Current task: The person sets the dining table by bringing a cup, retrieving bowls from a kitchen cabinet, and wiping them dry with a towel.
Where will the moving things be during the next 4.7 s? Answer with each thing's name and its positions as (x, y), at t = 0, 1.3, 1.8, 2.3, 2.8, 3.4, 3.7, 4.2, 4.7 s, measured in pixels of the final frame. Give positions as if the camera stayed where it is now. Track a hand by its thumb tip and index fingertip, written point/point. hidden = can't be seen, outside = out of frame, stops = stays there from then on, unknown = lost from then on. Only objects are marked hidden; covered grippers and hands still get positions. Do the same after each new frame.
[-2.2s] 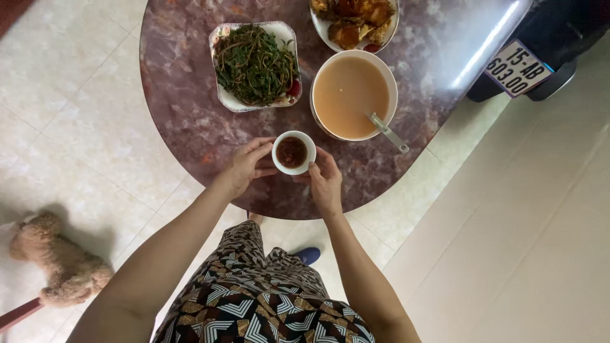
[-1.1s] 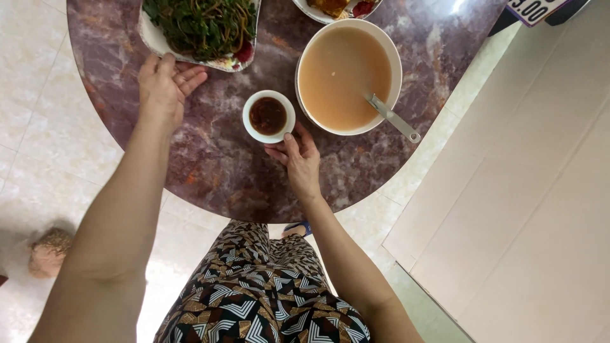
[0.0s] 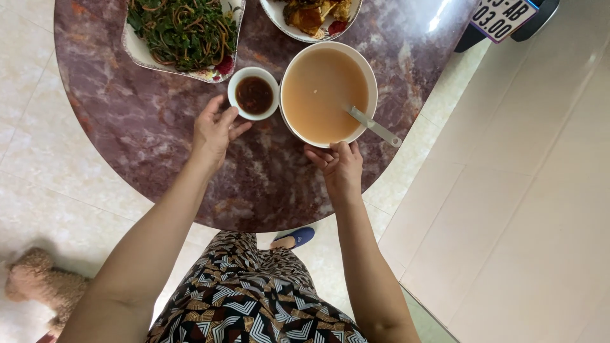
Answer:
small white cup of dark dipping sauce: (254, 93) (271, 57) stops
square dish of cooked greens: (183, 32) (183, 32) (183, 32) (183, 32) (183, 32) (183, 32) (176, 24) (168, 34) (165, 50)
large bowl of soup with a ladle: (328, 94) (344, 114) (398, 57) outside outside outside stops
round plate of fried chicken: (311, 13) (311, 13) (311, 13) outside outside outside outside outside outside
left hand: (235, 108)/(226, 93) (278, 114)/(281, 108) (327, 60)/(314, 58) (324, 36)/(291, 44) (333, 47)/(309, 50) (253, 91)/(234, 82) (195, 71)/(176, 67) (192, 77)/(165, 70) (198, 91)/(164, 84)
right hand: (336, 140)/(336, 130) (354, 154)/(351, 142) (411, 95)/(394, 92) (444, 10)/(423, 8) outside outside outside outside (379, 7)/(378, 0)

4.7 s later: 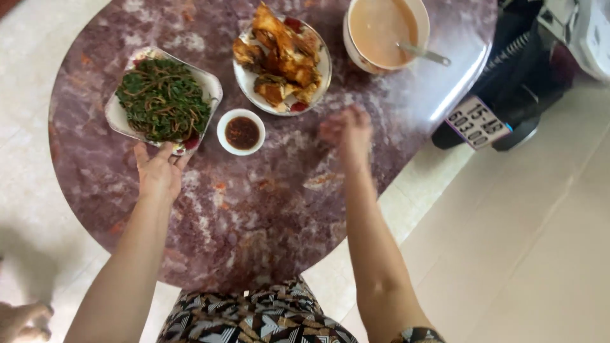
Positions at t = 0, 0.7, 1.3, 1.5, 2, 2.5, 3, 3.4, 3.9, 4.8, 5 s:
square dish of cooked greens: (163, 100) (162, 99) (172, 83) (190, 94) stops
large bowl of soup with a ladle: (386, 29) (386, 33) (372, 84) (372, 86) (362, 85) stops
left hand: (170, 143)/(144, 130) (176, 145)/(153, 134) (186, 128)/(160, 119) (180, 137)/(160, 129) (295, 296)/(312, 271) outside outside outside outside outside outside
right hand: (348, 109)/(351, 103) (387, 65)/(379, 57) (375, 123)/(375, 113) (379, 123)/(379, 116) (345, 296)/(362, 281) outside outside outside outside outside outside

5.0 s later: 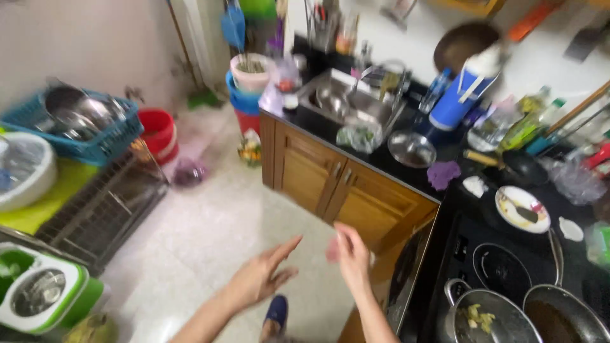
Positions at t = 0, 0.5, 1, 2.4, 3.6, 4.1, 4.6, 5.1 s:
small white cup of pale seasoning: (291, 102) (291, 102) (291, 102) (316, 328) hidden hidden hidden hidden
left hand: (295, 279)/(294, 237) (279, 152)/(280, 146) (280, 108)/(278, 105) (317, 301)/(332, 311) unknown
right hand: (341, 241)/(338, 233) (307, 136)/(304, 136) (295, 114)/(300, 114) outside unknown

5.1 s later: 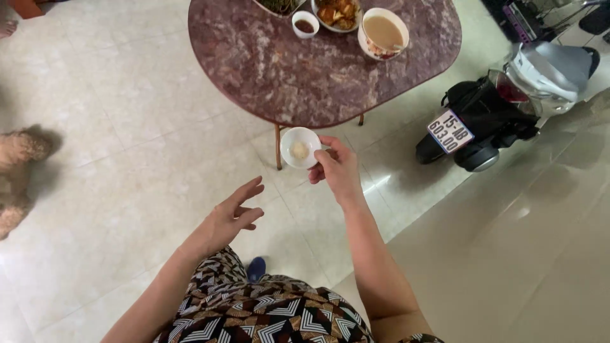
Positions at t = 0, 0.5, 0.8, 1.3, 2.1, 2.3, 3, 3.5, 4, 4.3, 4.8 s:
small white cup of pale seasoning: (300, 149) (373, 3) outside (378, 9) outside outside hidden hidden hidden hidden hidden
left hand: (258, 210)/(256, 176) (299, 81)/(310, 63) (341, 55)/(347, 45) (395, 23)/(391, 8) (368, 43)/(368, 33) (378, 77)/(397, 52) (309, 321)/(361, 327) outside outside outside unknown
right hand: (318, 151)/(314, 140) (386, 14)/(385, 11) outside (388, 12)/(385, 8) (439, 24)/(447, 16) (406, 94)/(416, 87) (357, 340)/(372, 339) outside outside outside unknown

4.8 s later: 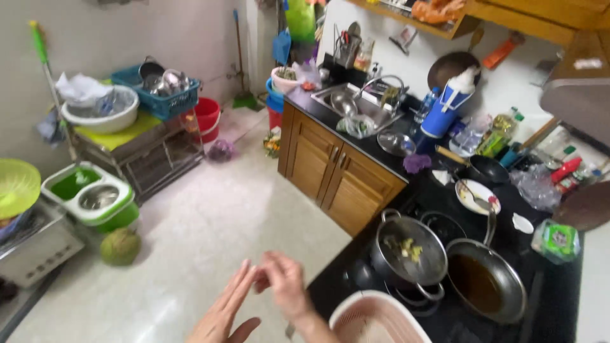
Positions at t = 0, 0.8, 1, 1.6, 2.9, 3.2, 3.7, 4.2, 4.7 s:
left hand: (257, 321)/(257, 267) (262, 126)/(275, 109) (301, 103)/(314, 78) (347, 24)/(353, 5) outside outside outside outside outside
right hand: (266, 258)/(257, 266) (302, 156)/(302, 156) (334, 144)/(343, 144) (366, 32)/(368, 28) outside (395, 1)/outside outside outside outside

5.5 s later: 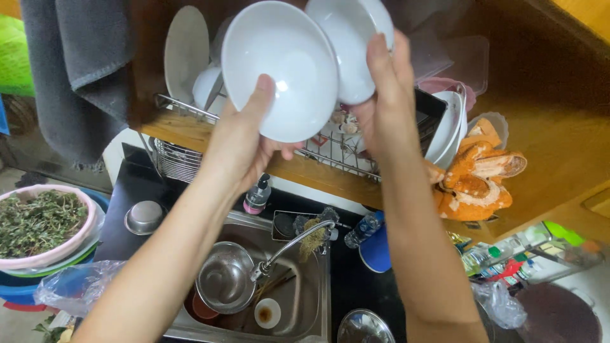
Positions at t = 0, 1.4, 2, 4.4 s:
white floral rice bowl: (280, 72) (223, 144) (217, 311) hidden
white floral rice bowl: (351, 48) (246, 120) (235, 293) hidden
white floral rice bowl: (343, 119) (356, 71) (251, 280) hidden
left hand: (264, 74)/(287, 82) (214, 124)/(246, 119) (204, 300)/(220, 300) (551, 80)/(607, 24)
right hand: (365, 45)/(371, 20) (345, 100)/(378, 43) (264, 304)/(257, 271) unknown

